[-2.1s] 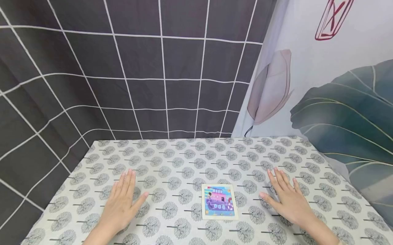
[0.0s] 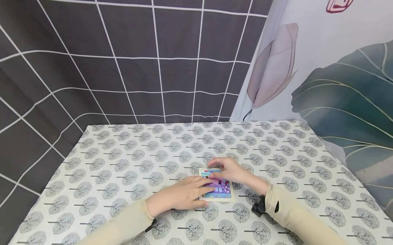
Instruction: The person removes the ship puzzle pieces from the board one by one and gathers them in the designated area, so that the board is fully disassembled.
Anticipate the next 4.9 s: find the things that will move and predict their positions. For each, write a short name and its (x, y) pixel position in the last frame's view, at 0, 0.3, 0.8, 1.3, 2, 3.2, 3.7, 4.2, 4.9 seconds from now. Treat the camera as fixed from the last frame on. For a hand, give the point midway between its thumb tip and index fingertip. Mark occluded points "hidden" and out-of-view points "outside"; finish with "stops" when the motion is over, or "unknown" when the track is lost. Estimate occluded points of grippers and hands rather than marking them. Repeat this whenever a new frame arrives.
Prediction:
teal-striped corner puzzle piece: (206, 175) (206, 175) (206, 174) (206, 174) (205, 174) (205, 174) (207, 169) (218, 168) (232, 170)
left hand: (214, 196) (213, 197) (213, 197) (213, 196) (212, 198) (206, 201) stops
right hand: (211, 171) (209, 175) (208, 175) (208, 175) (208, 175) (206, 176) (208, 171) (221, 169) (236, 172)

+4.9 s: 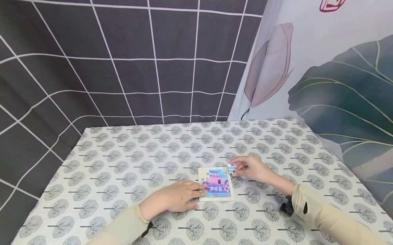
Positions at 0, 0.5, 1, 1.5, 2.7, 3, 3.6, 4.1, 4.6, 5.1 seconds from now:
right hand: (235, 171) (239, 173) (239, 173) (239, 173) (219, 173) (214, 176) stops

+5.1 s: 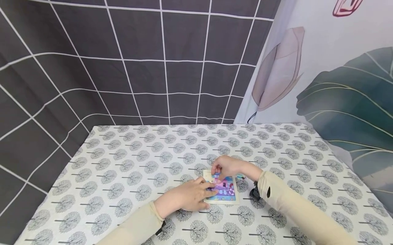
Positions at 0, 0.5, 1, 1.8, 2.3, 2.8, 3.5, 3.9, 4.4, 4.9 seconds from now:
puzzle piece with ship cabin windows: (217, 176) (218, 176) (218, 175) (219, 176) (220, 176) (224, 177) (236, 173) (244, 173) (253, 177) (255, 175)
left hand: (217, 200) (217, 200) (217, 200) (231, 201) (231, 202) (228, 200) (222, 204) (215, 203) (214, 208) (214, 207)
right hand: (218, 180) (218, 180) (218, 179) (218, 178) (220, 178) (225, 178) (240, 171) (248, 171) (256, 175) (260, 174)

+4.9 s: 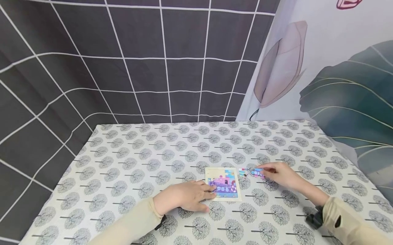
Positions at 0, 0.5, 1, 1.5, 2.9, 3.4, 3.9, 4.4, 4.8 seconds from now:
right hand: (262, 172) (261, 172) (261, 172) (259, 175) (246, 164) (233, 172) (232, 177) stops

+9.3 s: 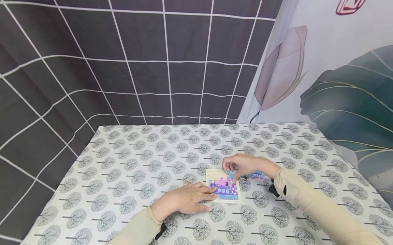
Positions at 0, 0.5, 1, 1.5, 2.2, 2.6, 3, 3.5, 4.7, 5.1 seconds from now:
blue sky corner puzzle piece: (232, 174) (231, 174) (232, 175) (234, 165) (251, 161) (260, 164) (266, 165) (269, 170) (271, 173) (271, 173)
right hand: (232, 179) (231, 179) (232, 177) (236, 166) (253, 159) (263, 162) (268, 164) (271, 169) (273, 173) (273, 173)

